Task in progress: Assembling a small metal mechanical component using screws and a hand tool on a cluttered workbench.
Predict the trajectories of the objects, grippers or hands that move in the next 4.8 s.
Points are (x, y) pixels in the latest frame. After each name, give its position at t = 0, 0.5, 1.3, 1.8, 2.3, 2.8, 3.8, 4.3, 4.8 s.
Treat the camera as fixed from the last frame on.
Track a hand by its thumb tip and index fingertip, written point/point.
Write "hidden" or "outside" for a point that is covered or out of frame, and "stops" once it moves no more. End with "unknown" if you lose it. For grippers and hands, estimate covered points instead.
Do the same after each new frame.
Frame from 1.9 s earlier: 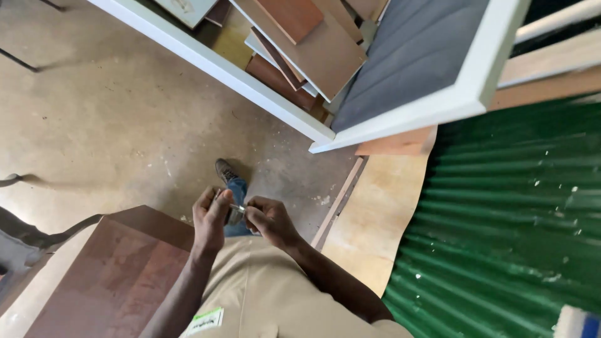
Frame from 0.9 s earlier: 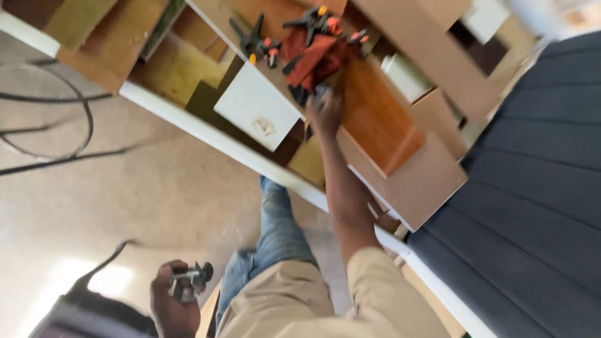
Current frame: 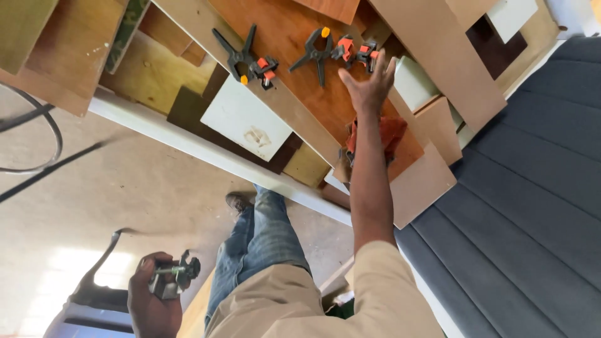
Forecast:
small metal screw clamp with black knob: (173, 276) (178, 278) (235, 206) (234, 222) (218, 277) (197, 293) outside outside outside
pair of orange and black corner clamps: (358, 53) (359, 64) (243, 177) (252, 196) (237, 248) (214, 261) (143, 336) outside outside
black spring clamp with yellow tips: (316, 53) (316, 53) (316, 53) (316, 53) (314, 64) (288, 90) (229, 116) (186, 221) outside
black spring clamp with yellow tips: (239, 57) (239, 57) (239, 57) (239, 57) (239, 57) (239, 57) (232, 84) (176, 181) outside
left hand: (149, 265)/(168, 259) (156, 268)/(172, 261) (220, 184)/(238, 151) (241, 207)/(256, 155) (225, 263)/(242, 212) (196, 276)/(212, 226) outside/(127, 305) outside outside
right hand: (342, 71)/(383, 49) (349, 64)/(357, 58) (245, 197)/(234, 168) (281, 221)/(251, 146) (306, 65)/(320, 48) (239, 89)/(248, 60) (212, 105)/(220, 101) (152, 218)/(167, 206) outside

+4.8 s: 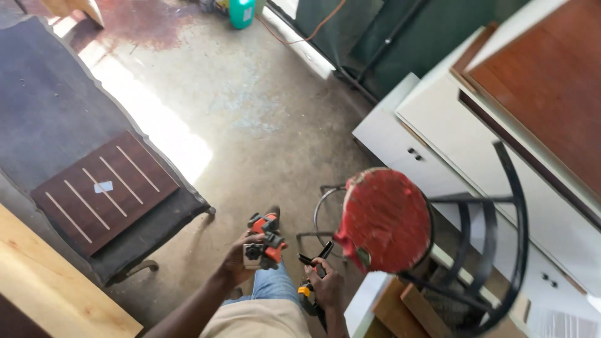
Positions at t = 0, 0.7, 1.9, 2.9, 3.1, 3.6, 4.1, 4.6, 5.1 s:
small metal screw clamp with black knob: (254, 254) (177, 51) outside outside outside outside outside outside outside
pair of orange and black corner clamps: (268, 237) (177, 27) outside outside outside outside outside outside outside
black spring clamp with yellow tips: (309, 299) (268, 67) outside outside outside outside outside outside outside
black spring clamp with yellow tips: (316, 261) (257, 55) outside outside outside outside outside outside outside
left hand: (263, 237)/(273, 221) (175, 31)/(172, 26) outside outside outside outside outside outside outside
right hand: (308, 267)/(309, 266) (251, 49)/(253, 49) outside outside outside outside outside outside outside

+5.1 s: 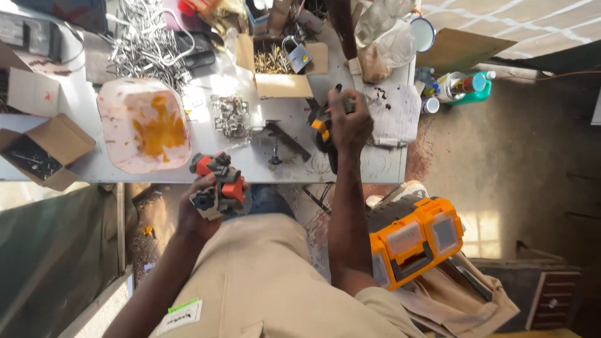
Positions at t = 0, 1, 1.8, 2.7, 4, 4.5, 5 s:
small metal screw clamp with black knob: (207, 201) (265, 171) (233, 155) (226, 159) (191, 155) (186, 147) (177, 145)
pair of orange and black corner clamps: (222, 178) (278, 143) (334, 90) (330, 100) stops
left hand: (215, 172)/(227, 167) (278, 122)/(276, 138) (240, 135)/(240, 130) (228, 149)/(226, 141) (152, 126)/(195, 132) (187, 146)/(188, 131) (158, 136)/(182, 126)
right hand: (331, 92)/(343, 93) (296, 154)/(290, 130) (318, 93)/(347, 79) (246, 157)/(247, 154) (201, 162)/(212, 140) (202, 149)/(209, 136) (192, 153)/(199, 132)

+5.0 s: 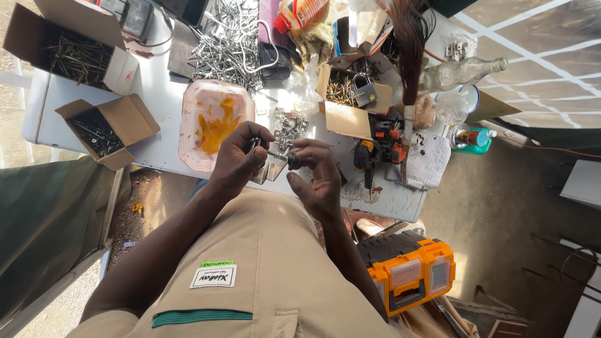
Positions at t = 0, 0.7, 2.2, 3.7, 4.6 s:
small metal screw clamp with black knob: (272, 160) (280, 160) (235, 163) (272, 193) (273, 172)
left hand: (262, 150)/(270, 140) (272, 146)/(274, 133) (181, 132)/(230, 142) (271, 148)/(271, 171) (263, 141)/(272, 148)
right hand: (289, 172)/(298, 153) (297, 168)/(303, 155) (259, 104)/(268, 94) (269, 171)/(260, 162) (281, 188)/(294, 165)

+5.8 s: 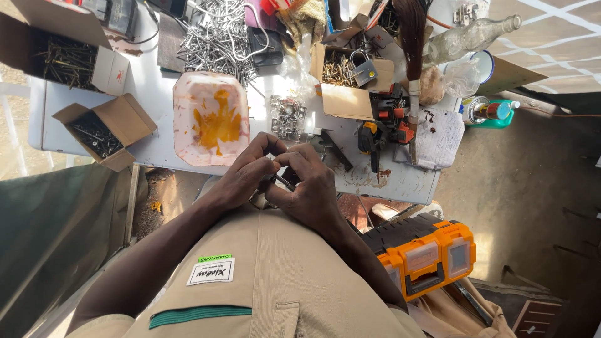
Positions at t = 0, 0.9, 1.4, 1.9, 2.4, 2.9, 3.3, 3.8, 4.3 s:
small metal screw clamp with black knob: (277, 178) (269, 176) (274, 178) (275, 175) (272, 152) (278, 148) stops
left hand: (274, 169)/(287, 151) (268, 182)/(267, 162) (263, 179)/(260, 155) (262, 170)/(260, 153) (258, 150)/(257, 128) (266, 150)/(267, 122) (266, 149)/(267, 123) (270, 154)/(271, 125) (267, 149)/(268, 121)
right hand: (266, 180)/(276, 166) (262, 178)/(269, 160) (290, 192)/(296, 170) (304, 176)/(293, 170) (304, 159)/(302, 139) (296, 157)/(296, 147) (314, 142)/(299, 161) (315, 139)/(291, 161) (295, 162)/(301, 146)

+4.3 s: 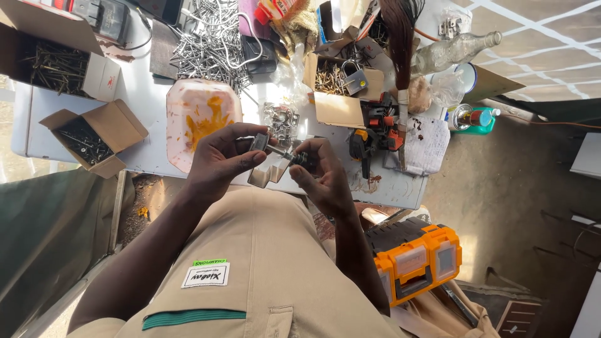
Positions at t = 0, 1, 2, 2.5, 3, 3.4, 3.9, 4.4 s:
small metal screw clamp with black knob: (278, 155) (280, 163) (283, 169) (269, 159) (276, 159) (278, 153) stops
left hand: (265, 156)/(265, 128) (274, 170)/(274, 140) (279, 179)/(286, 152) (256, 161)/(259, 133) (267, 160)/(266, 134) (269, 155)/(268, 129) (275, 158)/(273, 131) (274, 154)/(271, 125)
right hand: (292, 168)/(297, 153) (307, 151)/(288, 177) (282, 167)/(287, 167) (281, 175)/(290, 152) (303, 157)/(291, 164) (298, 157)/(290, 174) (305, 151)/(287, 176) (293, 164)/(286, 180)

